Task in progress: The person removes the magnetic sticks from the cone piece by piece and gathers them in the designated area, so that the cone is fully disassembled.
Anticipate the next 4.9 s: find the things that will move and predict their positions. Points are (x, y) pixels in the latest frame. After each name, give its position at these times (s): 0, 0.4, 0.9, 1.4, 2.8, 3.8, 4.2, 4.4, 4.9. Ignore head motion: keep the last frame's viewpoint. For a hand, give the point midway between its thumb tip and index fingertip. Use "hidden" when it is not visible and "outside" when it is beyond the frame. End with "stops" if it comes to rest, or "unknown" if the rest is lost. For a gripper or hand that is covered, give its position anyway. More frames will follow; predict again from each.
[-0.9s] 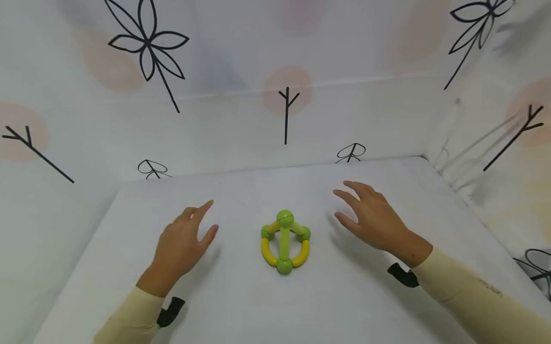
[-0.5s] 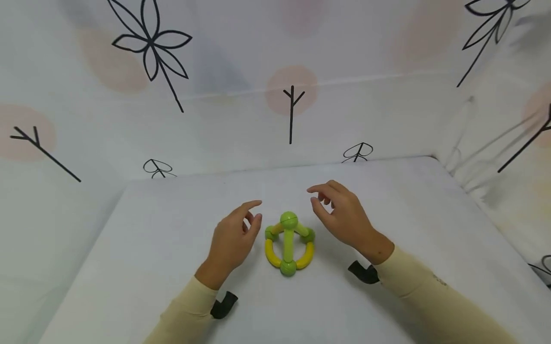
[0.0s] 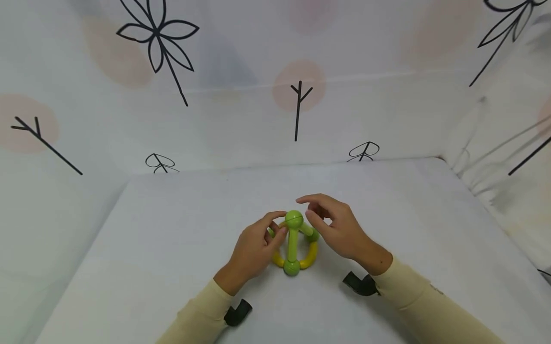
green magnetic ball: (294, 220) (294, 219) (294, 220) (295, 220) (293, 221) (299, 214) (311, 202) (321, 201) (331, 203)
left hand: (295, 223) (299, 228) (299, 226) (301, 227) (301, 227) (305, 234) stops
right hand: (309, 209) (305, 217) (299, 221) (300, 221) (298, 223) (304, 215) (316, 201) (326, 201) (339, 203)

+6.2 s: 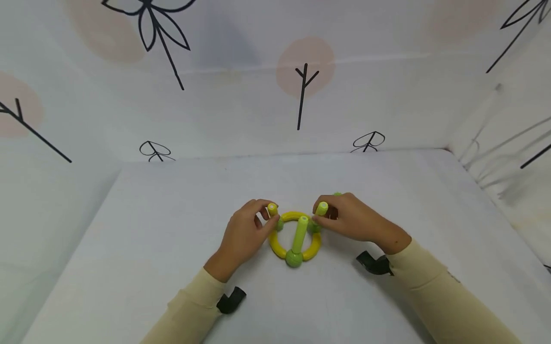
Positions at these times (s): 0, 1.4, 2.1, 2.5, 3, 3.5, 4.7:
straight lime-green magnetic stick: (300, 235) (300, 235) (300, 235) (300, 235) (299, 237) (307, 239) (309, 222)
straight lime-green magnetic stick: (320, 212) (338, 234) stops
straight yellow magnetic stick: (273, 211) (254, 223) stops
left hand: (285, 215) (261, 225) (269, 217) (288, 231) (299, 255) (301, 261) (301, 263)
right hand: (322, 221) (344, 238) (330, 222) (314, 211) (308, 232) (313, 243) (314, 226)

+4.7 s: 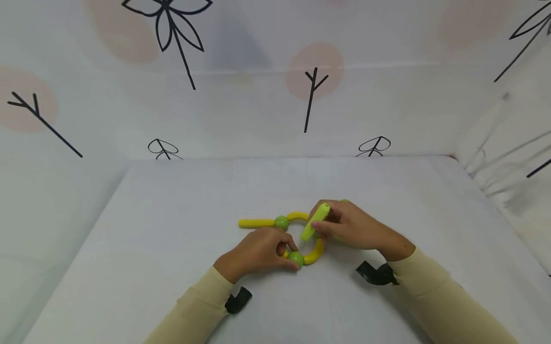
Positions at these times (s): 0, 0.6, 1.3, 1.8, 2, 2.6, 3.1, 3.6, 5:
straight lime-green magnetic stick: (315, 223) (371, 191) (378, 202) stops
straight lime-green magnetic stick: (346, 239) (346, 239) (346, 239) (346, 239) (346, 239) (346, 239) (346, 237) (346, 240) (351, 227)
left hand: (305, 264) (305, 265) (305, 264) (305, 265) (304, 265) (306, 264) (327, 230) (331, 233) (331, 234)
right hand: (319, 228) (368, 190) (381, 200) (382, 205) (384, 202) (357, 221) (348, 241) (348, 246) (356, 230)

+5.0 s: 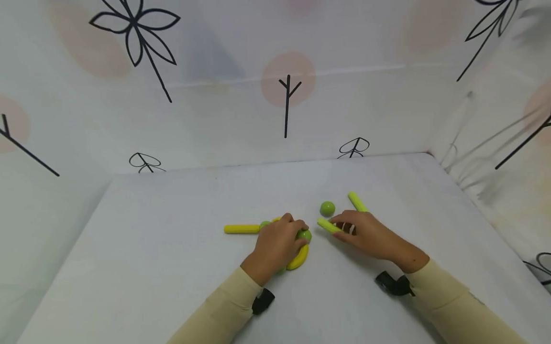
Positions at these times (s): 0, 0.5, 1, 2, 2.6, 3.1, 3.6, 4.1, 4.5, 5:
straight lime-green magnetic stick: (332, 228) (366, 191) (372, 202) (365, 206) stops
straight yellow magnetic stick: (242, 229) (242, 229) (242, 229) (242, 229) (236, 228) (231, 228) (249, 217) (263, 213) stops
ring of curved yellow sticks and green balls: (284, 244) (284, 244) (284, 244) (284, 244) (283, 245) (282, 245) (274, 255) (259, 259) stops
left hand: (315, 237) (315, 237) (315, 237) (314, 237) (278, 233) (268, 246) (265, 244) (266, 237) stops
right hand: (339, 231) (373, 193) (380, 201) (378, 195) (315, 199) (296, 229) (296, 242) (289, 257) (289, 240) (276, 217)

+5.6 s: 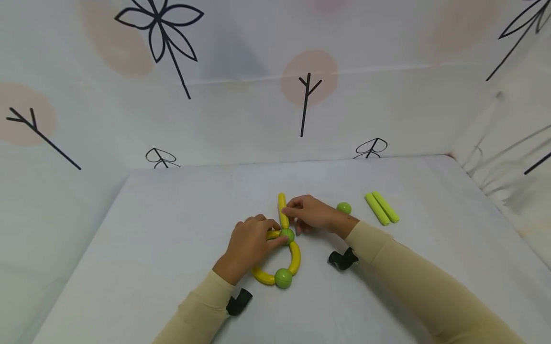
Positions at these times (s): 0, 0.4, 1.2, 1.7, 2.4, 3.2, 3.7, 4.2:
straight yellow magnetic stick: (283, 210) (290, 209) (294, 206) (367, 183) (397, 196) (392, 203) stops
right hand: (290, 215) (297, 214) (302, 208) (373, 184) (406, 199) (403, 201) (341, 205) (300, 227)

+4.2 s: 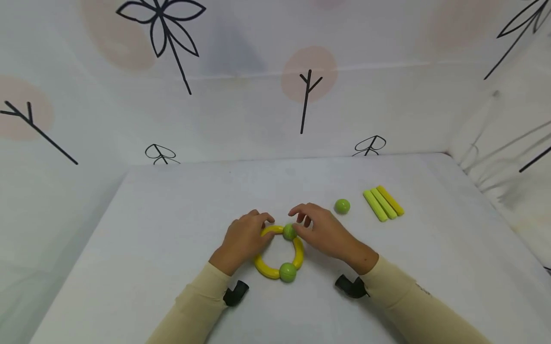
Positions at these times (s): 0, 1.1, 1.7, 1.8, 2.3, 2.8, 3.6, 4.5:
left hand: (281, 230) (284, 236) (284, 235) (284, 235) (282, 231) (278, 230) (273, 233) (270, 224)
right hand: (299, 222) (299, 240) (301, 240) (302, 240) (305, 241) (306, 241) (309, 243) (316, 257)

